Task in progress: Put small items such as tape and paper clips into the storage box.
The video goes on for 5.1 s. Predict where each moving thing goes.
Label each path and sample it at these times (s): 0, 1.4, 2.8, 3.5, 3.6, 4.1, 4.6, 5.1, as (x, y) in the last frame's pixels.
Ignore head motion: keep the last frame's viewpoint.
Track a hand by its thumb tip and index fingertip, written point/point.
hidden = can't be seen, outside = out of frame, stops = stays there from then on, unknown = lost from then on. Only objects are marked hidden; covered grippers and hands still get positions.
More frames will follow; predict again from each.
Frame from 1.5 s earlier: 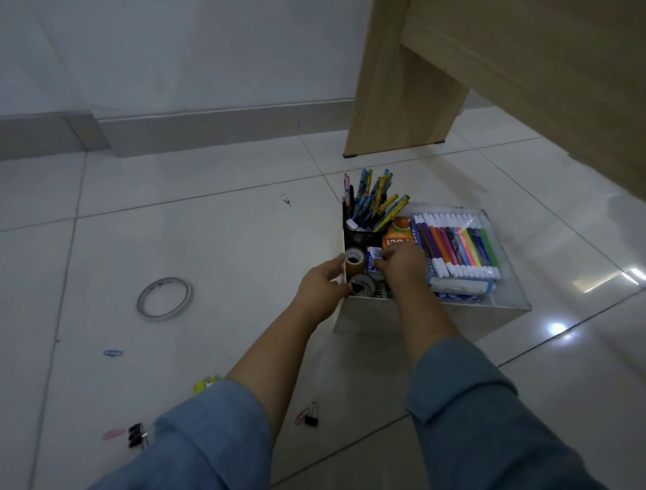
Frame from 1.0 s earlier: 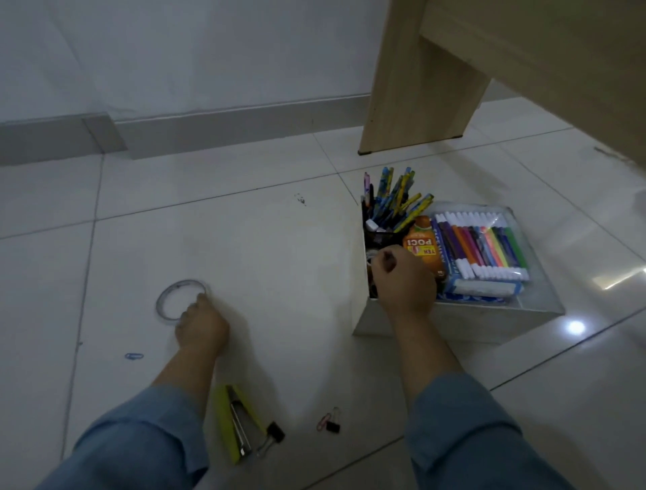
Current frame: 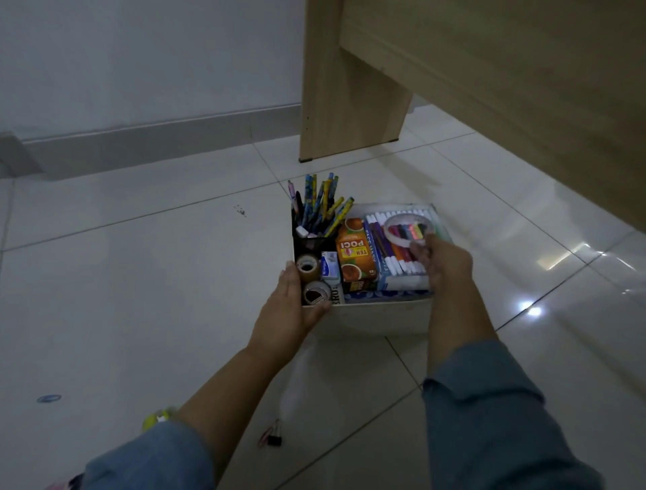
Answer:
yellow stapler: (158, 418) (158, 418) (377, 253) (372, 297) (371, 299) (366, 294) (359, 292) (353, 290)
black binder clip: (76, 482) (76, 482) (277, 278) (304, 280) (303, 280) (297, 277) (300, 278) (318, 273)
left hand: (326, 297)/(292, 257) (74, 415)/(75, 400) (270, 284)/(278, 272) (297, 290)/(303, 276) (298, 290)/(303, 276) (290, 290)/(297, 273) (294, 289)/(299, 273) (311, 273)/(309, 265)
right hand: (422, 236)/(420, 239) (164, 424)/(179, 392) (361, 252)/(366, 245) (371, 288)/(385, 273) (385, 281)/(389, 273) (385, 295)/(379, 286) (346, 297)/(345, 292) (313, 262)/(309, 258)

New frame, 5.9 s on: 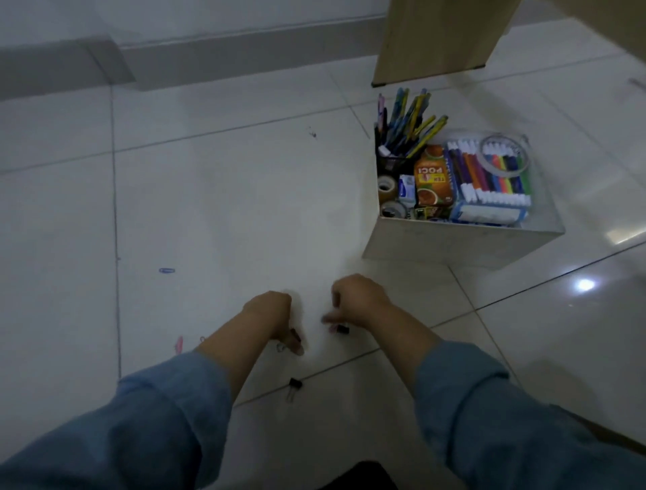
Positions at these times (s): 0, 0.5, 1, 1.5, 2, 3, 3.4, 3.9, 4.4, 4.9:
black binder clip: (293, 336) (301, 297) (310, 253) (321, 203) hidden hidden hidden hidden hidden hidden
black binder clip: (295, 386) (298, 383) (299, 367) (336, 202) hidden hidden hidden hidden hidden hidden
black binder clip: (342, 329) (342, 291) (314, 284) hidden hidden hidden hidden hidden hidden hidden
left hand: (302, 352)/(282, 318) (289, 391)/(296, 369) (291, 377)/(305, 352) (336, 215)/(336, 195) (380, 219)/(385, 188) (218, 323)/(172, 322) (200, 336)/(185, 333) (193, 357)/(186, 351) (167, 269)/(165, 261) (163, 276)/(156, 270)
right hand: (324, 316)/(338, 305) (341, 306)/(342, 304) (315, 280)/(304, 277) (335, 198)/(315, 200) (402, 185)/(397, 193) (327, 334)/(329, 324) (254, 296)/(244, 296) (200, 344)/(205, 341) (241, 287)/(237, 281) (244, 272)/(241, 268)

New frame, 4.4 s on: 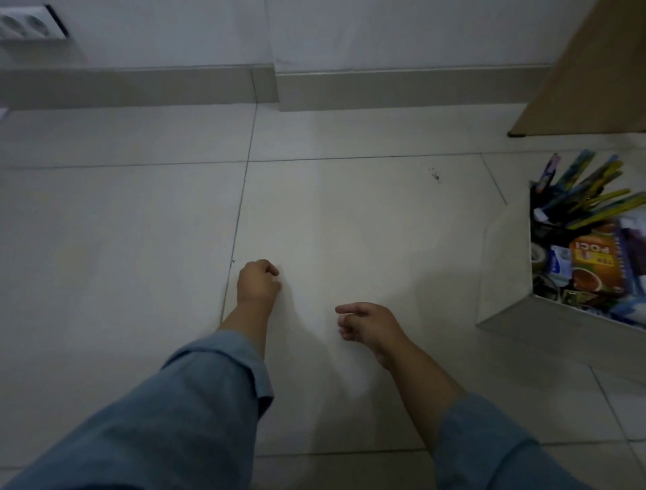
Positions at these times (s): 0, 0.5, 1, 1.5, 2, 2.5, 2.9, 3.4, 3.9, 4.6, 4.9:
blue paper clip: (273, 285) (274, 286) (274, 287) (337, 271) (420, 250) hidden hidden hidden hidden hidden hidden
white storage box: (573, 283) (573, 283) (573, 283) (573, 283) (573, 283) (573, 283) (573, 283) (573, 283) (573, 283) (503, 240) (444, 196)
left hand: (274, 282)/(273, 274) (269, 288)/(263, 280) (273, 285)/(268, 279) (295, 287)/(291, 289) (426, 250)/(419, 245) (523, 210)/(509, 192) (527, 270)/(515, 244) (530, 272)/(516, 246) (526, 269)/(518, 247) (442, 234)/(437, 204) (392, 187)/(380, 167)
right hand: (342, 323)/(337, 314) (348, 307)/(344, 301) (352, 311)/(348, 304) (362, 305)/(357, 296) (420, 247)/(414, 249) (588, 197)/(575, 195) (587, 204)/(580, 199) (579, 211)/(575, 199) outside (565, 244)/(563, 238) (486, 191)/(501, 182)

